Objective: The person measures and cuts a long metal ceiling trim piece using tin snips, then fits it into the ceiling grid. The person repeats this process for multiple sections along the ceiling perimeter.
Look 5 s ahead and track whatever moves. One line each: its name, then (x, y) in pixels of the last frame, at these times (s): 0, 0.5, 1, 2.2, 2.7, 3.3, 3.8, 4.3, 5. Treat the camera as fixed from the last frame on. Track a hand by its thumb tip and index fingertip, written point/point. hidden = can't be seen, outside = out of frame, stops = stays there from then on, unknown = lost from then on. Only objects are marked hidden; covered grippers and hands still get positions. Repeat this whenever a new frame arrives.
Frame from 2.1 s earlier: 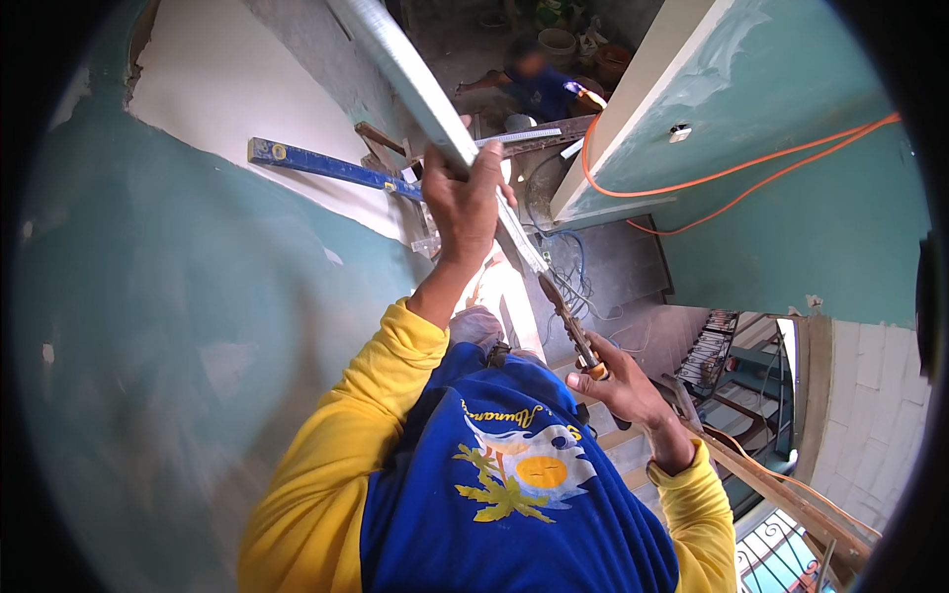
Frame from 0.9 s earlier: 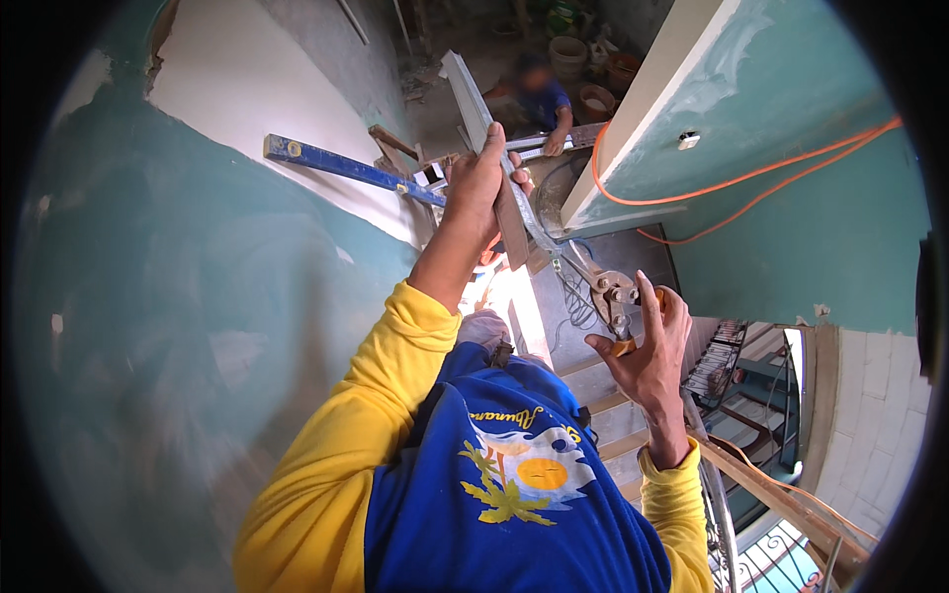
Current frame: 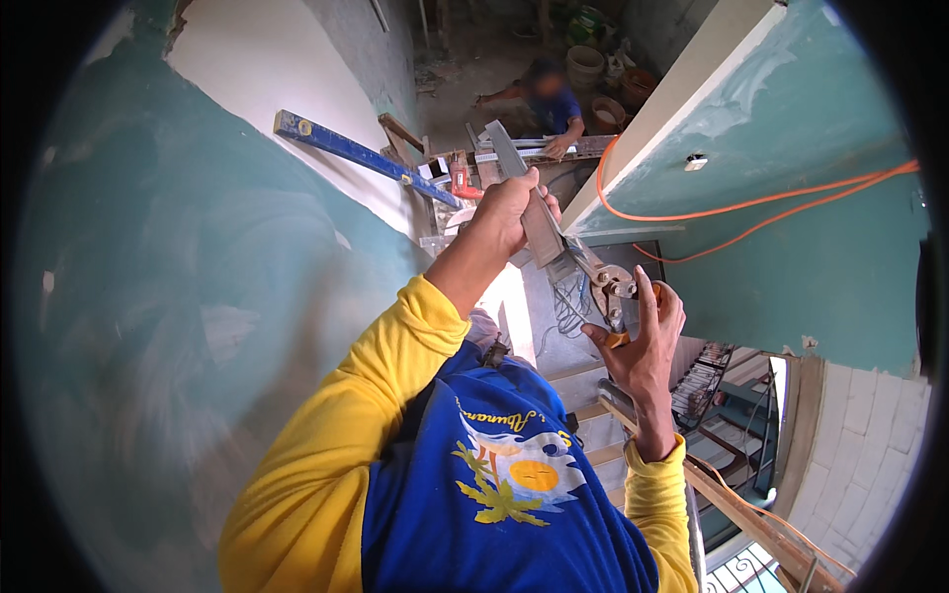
silver metal ceiling channel: (517, 178) (522, 189) (531, 221) (503, 229) (496, 132) (473, 102) (496, 165) (499, 172) (498, 179)
orange-handled tin snips: (611, 291) (614, 284) (609, 284) (618, 287) (585, 342) (578, 325) (566, 313) (611, 372) (600, 367)
left hand: (533, 167)/(538, 180) (538, 181)/(545, 192) (535, 202)/(535, 202) (521, 211)/(523, 216) (471, 116)/(514, 111) (448, 102)/(514, 94) (485, 150)/(506, 171) (493, 148)/(500, 169) (501, 160)/(498, 175)
right hand: (585, 332)/(639, 269) (597, 313)/(642, 263) (585, 308)/(612, 279) (591, 303)/(595, 298) (568, 387)/(578, 353) (559, 369)/(578, 343) (541, 341)/(556, 310) (566, 334)/(585, 319) (566, 330)/(584, 334)

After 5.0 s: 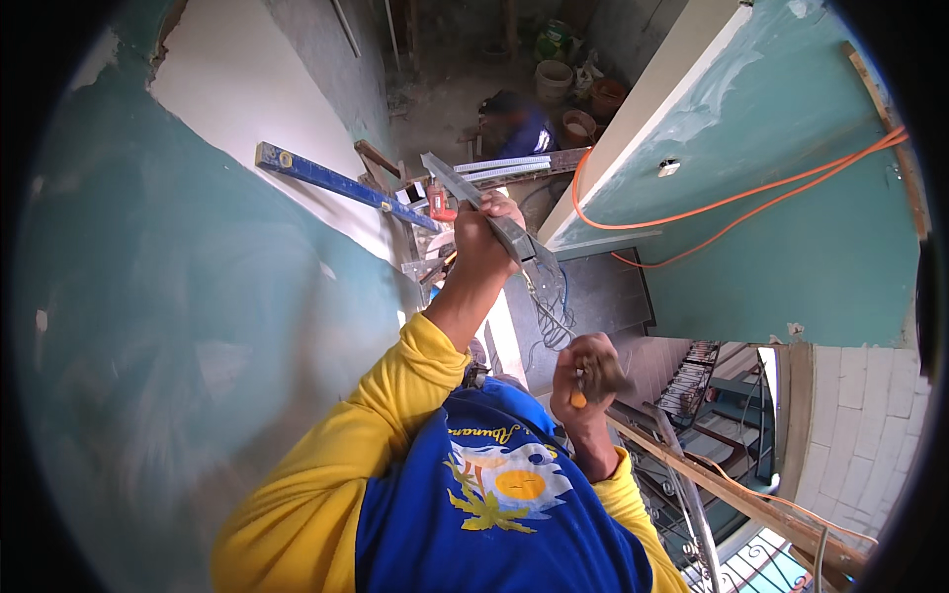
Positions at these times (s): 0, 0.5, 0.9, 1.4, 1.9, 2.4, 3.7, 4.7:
silver metal ceiling channel: (479, 202) (484, 203) (472, 205) (479, 217) (476, 209) (463, 197) (458, 202) (460, 204)
orange-handled tin snips: (593, 377) (551, 302) (556, 322) (549, 311) (556, 300) (567, 313) (572, 312) (581, 304)
left hand: (481, 182)/(479, 197) (479, 187)/(483, 203) (455, 184)/(476, 191) (469, 185)/(483, 195) (474, 185)/(493, 194) (517, 191)/(509, 188) (521, 199)/(504, 196) (524, 202)/(502, 197)
right hand: (556, 345)/(574, 346) (548, 328)/(565, 330) (538, 353)/(556, 323) (525, 348)/(562, 309) (531, 328)/(549, 306) (550, 318)/(550, 307) (555, 312)/(555, 306) (557, 305)/(557, 313)

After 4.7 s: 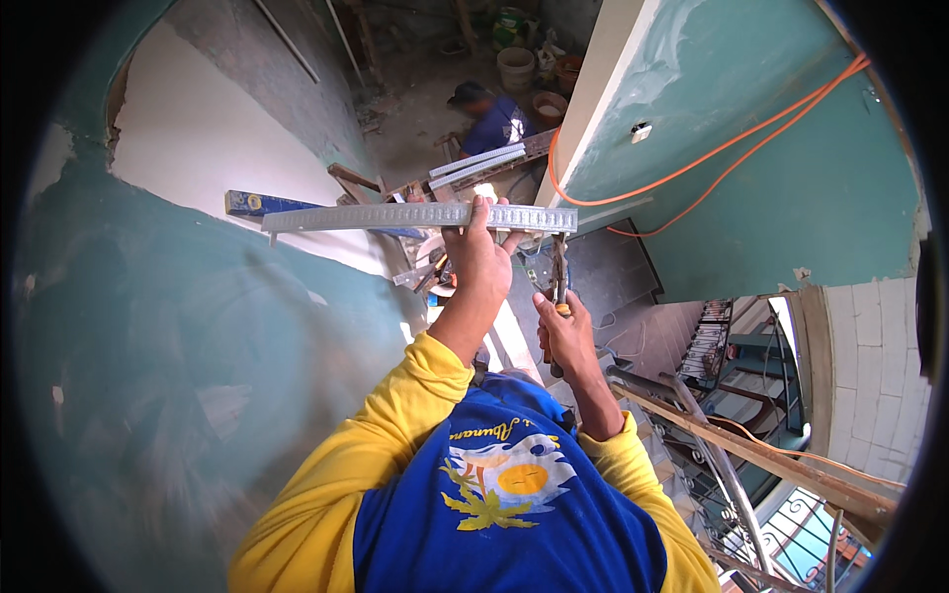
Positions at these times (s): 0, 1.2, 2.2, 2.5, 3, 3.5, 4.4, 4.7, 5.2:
silver metal ceiling channel: (421, 215) (435, 208) (411, 208) (403, 205) (401, 208) (399, 207) (423, 191) (436, 177) (414, 86)
orange-handled tin snips: (560, 291) (567, 338) (564, 299) (562, 287) (563, 278) (564, 276) (617, 262) (652, 263) (684, 242)
left hand: (482, 200)/(462, 199) (466, 186)/(469, 188) (480, 192)/(463, 193) (471, 186)/(455, 188) (472, 191)/(454, 193) (472, 189)/(456, 191) (495, 191)/(485, 185) (537, 202)/(524, 191) (479, 136)/(475, 90)
right hand: (536, 297)/(539, 304) (544, 382)/(538, 362) (543, 344)/(552, 327) (539, 335)/(558, 301) (540, 315)/(553, 292) (540, 311)/(547, 297) (591, 273)/(592, 254) (618, 260)/(632, 238) (665, 245)/(653, 236)

